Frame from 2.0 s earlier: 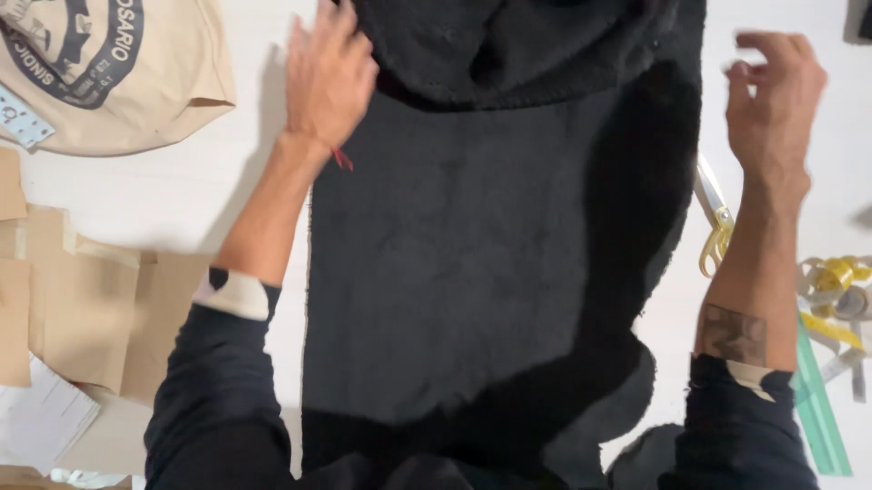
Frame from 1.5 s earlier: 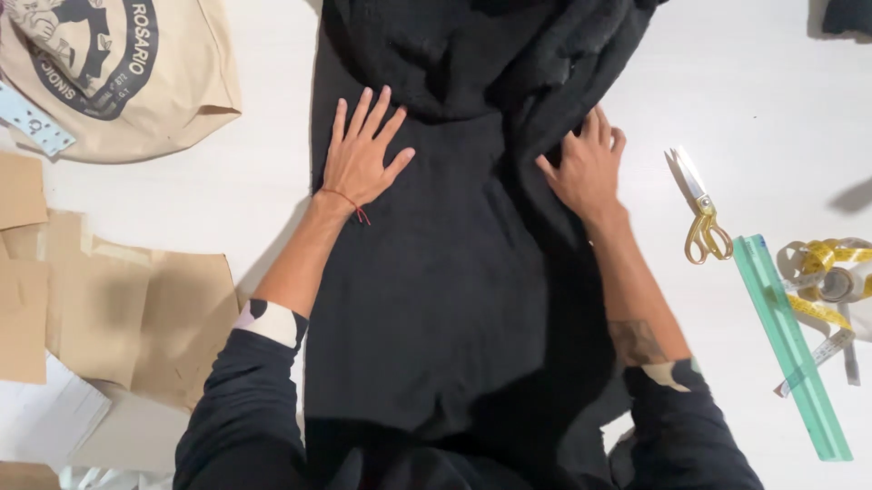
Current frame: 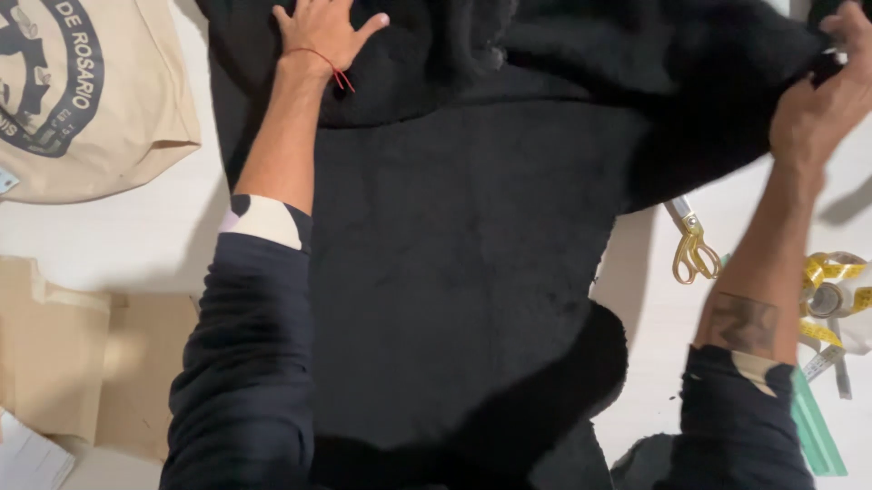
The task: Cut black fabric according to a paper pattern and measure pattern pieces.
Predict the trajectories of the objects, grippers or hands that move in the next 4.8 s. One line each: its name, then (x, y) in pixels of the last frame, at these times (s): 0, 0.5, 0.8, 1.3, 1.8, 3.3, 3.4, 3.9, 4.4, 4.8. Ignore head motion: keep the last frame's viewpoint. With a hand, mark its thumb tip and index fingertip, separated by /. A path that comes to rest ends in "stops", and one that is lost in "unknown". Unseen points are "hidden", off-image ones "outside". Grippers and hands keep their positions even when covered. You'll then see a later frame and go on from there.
black furry fabric: (470, 225) (468, 239) (466, 252) (443, 315) (404, 340) (416, 236) (418, 234) (415, 239) (316, 243) (316, 243)
right hand: (801, 67)/(841, 12) (628, 104)/(647, 57) (627, 148)/(661, 98) outside/(593, 489) outside/(605, 484) (660, 211)/(664, 195) (660, 210)/(667, 194) (656, 226)/(663, 204) (440, 309)/(465, 255) (439, 321)/(473, 260)

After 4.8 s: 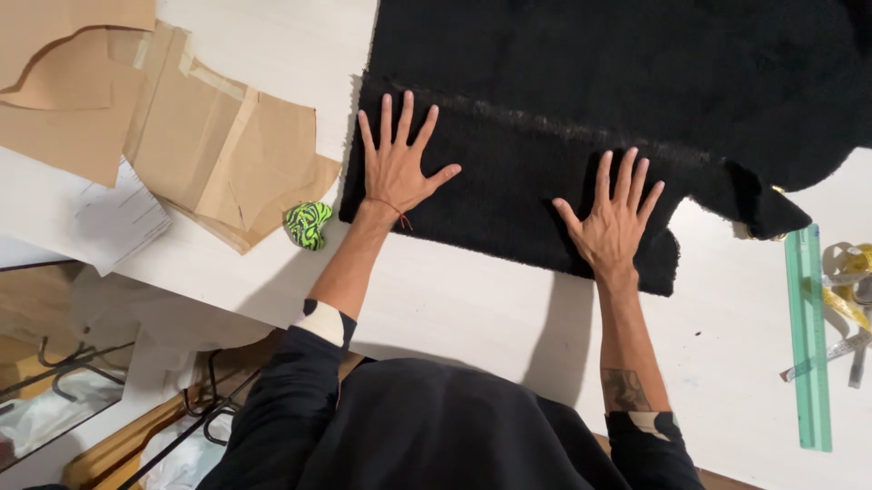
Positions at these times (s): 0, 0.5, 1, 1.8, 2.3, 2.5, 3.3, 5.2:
creased brown paper pattern with tape: (225, 143) (225, 143) (225, 143) (225, 143) (225, 143) (243, 110) (286, 68) (313, 99)
curved brown paper pattern: (57, 38) (57, 38) (57, 38) (70, 35) (94, 43) stops
left hand: (461, 173)/(436, 111) (468, 201)/(440, 145) (233, 199)/(217, 174) (59, 67)/(14, 20) (271, 201)/(253, 148) (289, 192)/(274, 151) (299, 140)/(281, 98) (636, 176)/(652, 138)
right hand: (552, 203)/(607, 155) (525, 211)/(576, 160) (484, 227)/(525, 178) (413, 190)/(436, 162) (378, 175)/(405, 154) (372, 154)/(384, 142) (362, 130)/(367, 114) unknown

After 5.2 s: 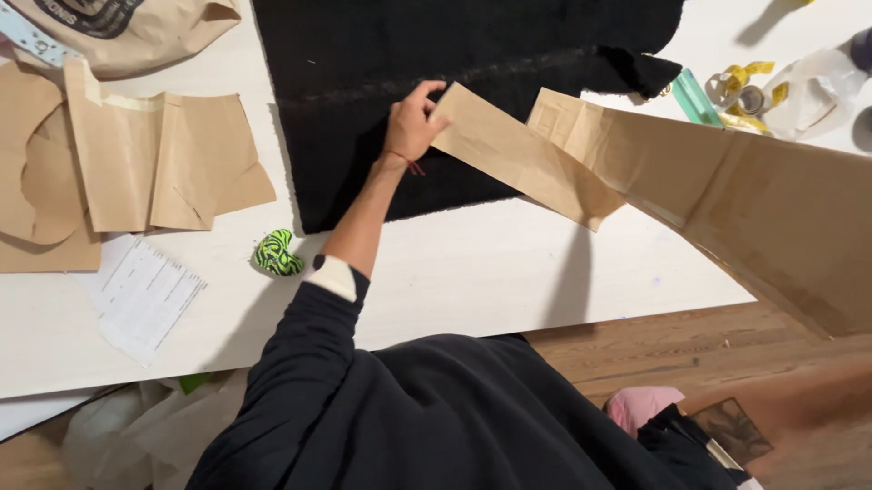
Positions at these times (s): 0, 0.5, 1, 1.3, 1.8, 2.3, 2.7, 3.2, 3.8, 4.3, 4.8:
long tapered brown paper sleeve pattern: hidden hidden hidden (446, 132) (391, 192) (361, 122) (411, 174) (425, 175) (435, 186) (436, 182) (435, 190)
rectangular brown paper strip: (525, 154) (123, 110) (42, 195) outside stops
left hand: (448, 119)/(439, 85) (32, 181)/(26, 180) (12, 300)/outside (218, 248)/(163, 217) (295, 229)/(297, 213) (254, 228)/(255, 217) (290, 238)/(279, 231) (288, 244)/(269, 227) (285, 244)/(281, 238) (287, 242)/(292, 252) (292, 246)/(294, 248)

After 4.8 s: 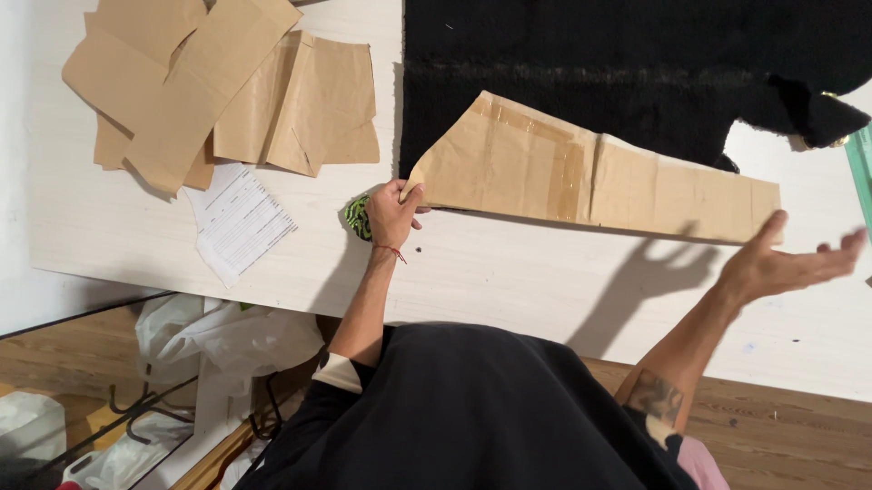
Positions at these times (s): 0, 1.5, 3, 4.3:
long tapered brown paper sleeve pattern: (586, 177) (568, 190) (566, 288) (574, 291)
left hand: (422, 186)/(420, 188) (421, 216)/(418, 220) (514, 325)/(514, 257) (397, 321)/(459, 251)
right hand: (767, 215)/(841, 221) (559, 173)/(584, 125) (560, 262)/(575, 242) (493, 332)/(507, 264)

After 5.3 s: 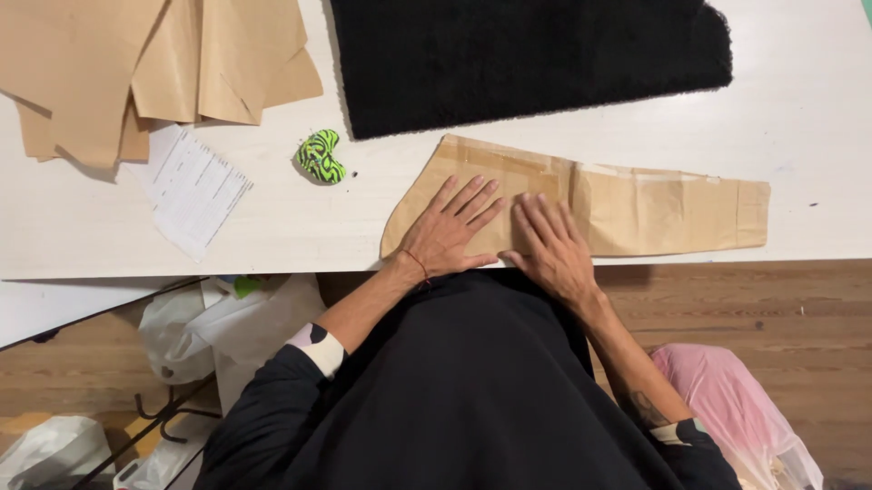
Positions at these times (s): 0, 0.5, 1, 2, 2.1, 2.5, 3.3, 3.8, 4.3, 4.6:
right hand: (504, 255)/(519, 203) (575, 246)/(613, 176) (635, 214)/(686, 175) (679, 201)/(708, 189) (678, 200)/(718, 171) (578, 260)/(584, 197) (571, 258)/(599, 181) (609, 246)/(651, 172) (584, 237)/(625, 187) (508, 239)/(534, 176)

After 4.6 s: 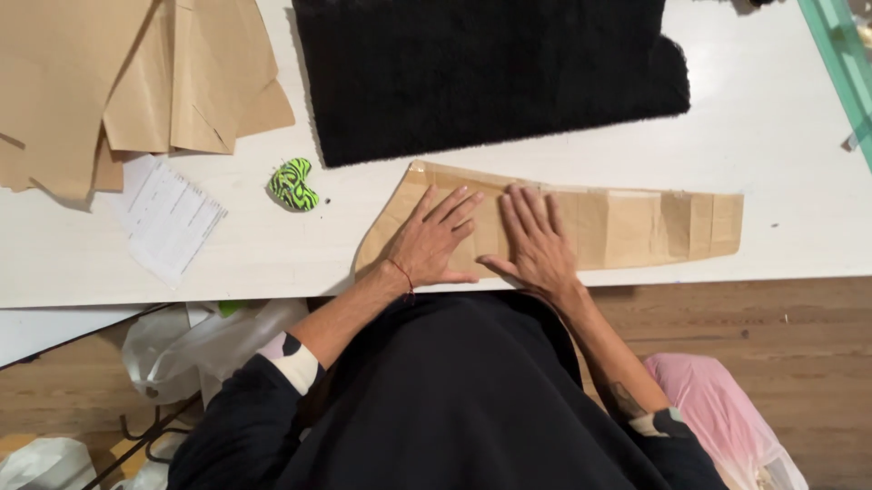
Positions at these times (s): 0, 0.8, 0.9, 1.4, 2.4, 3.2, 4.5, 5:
large smooth brown paper pattern: (15, 166) (15, 166) (15, 166) (15, 166) (15, 166) outside hidden (427, 128)
left hand: (477, 279)/(468, 215) (476, 279)/(474, 215) (472, 279)/(474, 214) (417, 278)/(409, 221) (158, 179)/(115, 165) (98, 154)/(79, 152) unknown
right hand: (478, 254)/(504, 191) (583, 247)/(630, 181) (584, 246)/(631, 181) (579, 244)/(622, 180) (549, 173)/(615, 109) (388, 246)/(394, 205) (668, 154)/(673, 144) (810, 185)/(814, 187)

